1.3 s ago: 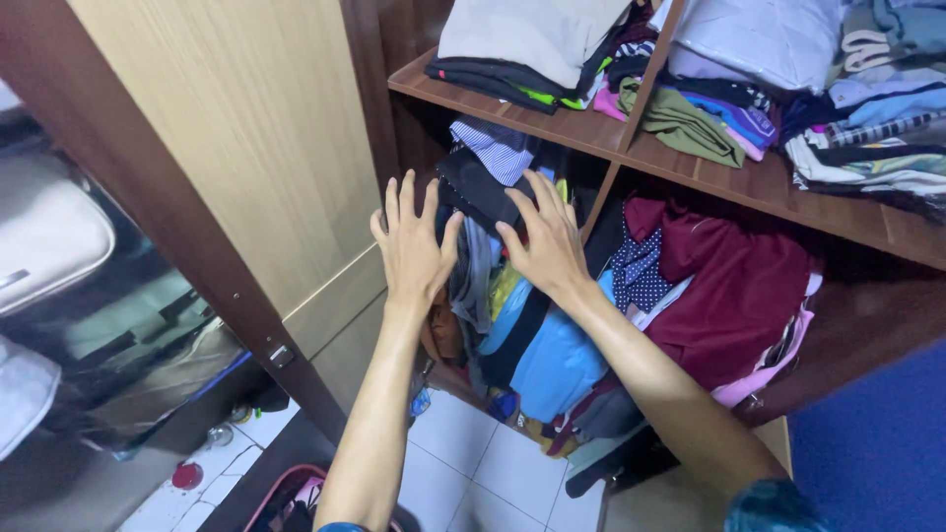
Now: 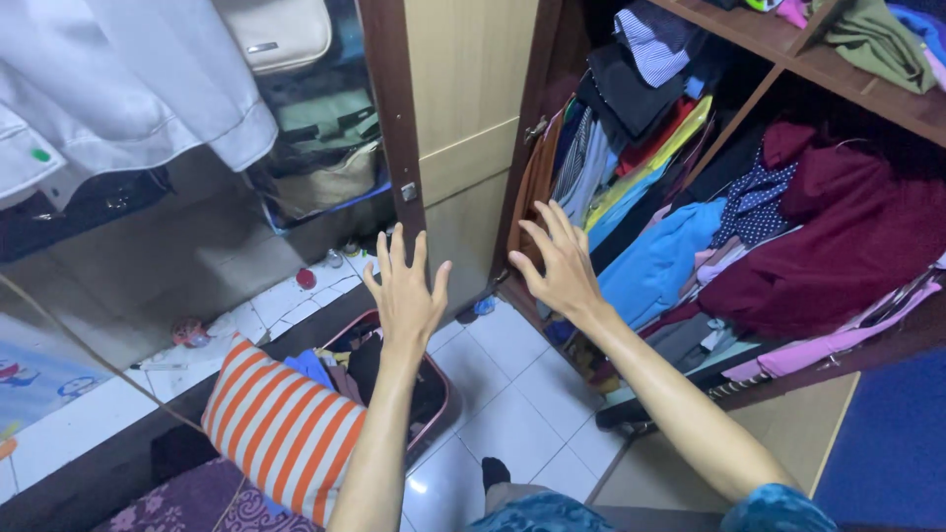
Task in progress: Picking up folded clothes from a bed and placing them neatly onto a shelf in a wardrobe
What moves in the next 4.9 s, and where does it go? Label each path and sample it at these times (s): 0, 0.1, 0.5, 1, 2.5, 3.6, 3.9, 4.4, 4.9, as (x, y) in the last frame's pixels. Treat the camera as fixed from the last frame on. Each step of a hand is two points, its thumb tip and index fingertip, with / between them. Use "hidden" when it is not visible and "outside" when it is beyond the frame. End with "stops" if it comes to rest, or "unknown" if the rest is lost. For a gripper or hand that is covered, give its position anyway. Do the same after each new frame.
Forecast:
left hand: (450, 264)/(424, 238) (439, 282)/(413, 254) (417, 361)/(386, 330) (408, 439)/(371, 410) outside outside outside outside outside
right hand: (511, 253)/(520, 223) (503, 268)/(513, 240) (488, 342)/(495, 312) (482, 412)/(487, 376) outside outside outside outside outside

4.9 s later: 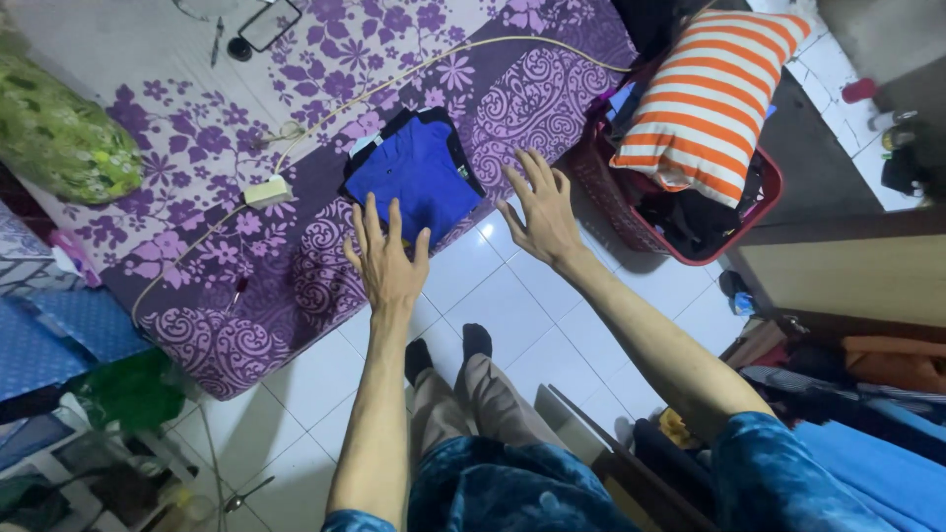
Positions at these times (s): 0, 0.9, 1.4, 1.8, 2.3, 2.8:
left hand: (427, 231)/(396, 204) (424, 215)/(398, 193) (420, 211)/(397, 190) (422, 207)/(396, 185) (414, 214)/(374, 195) (414, 207)/(381, 212)
right hand: (497, 203)/(503, 168) (467, 187)/(469, 162) (455, 187)/(457, 164) (446, 187)/(449, 164) (445, 194)/(454, 162) (447, 177)/(454, 179)

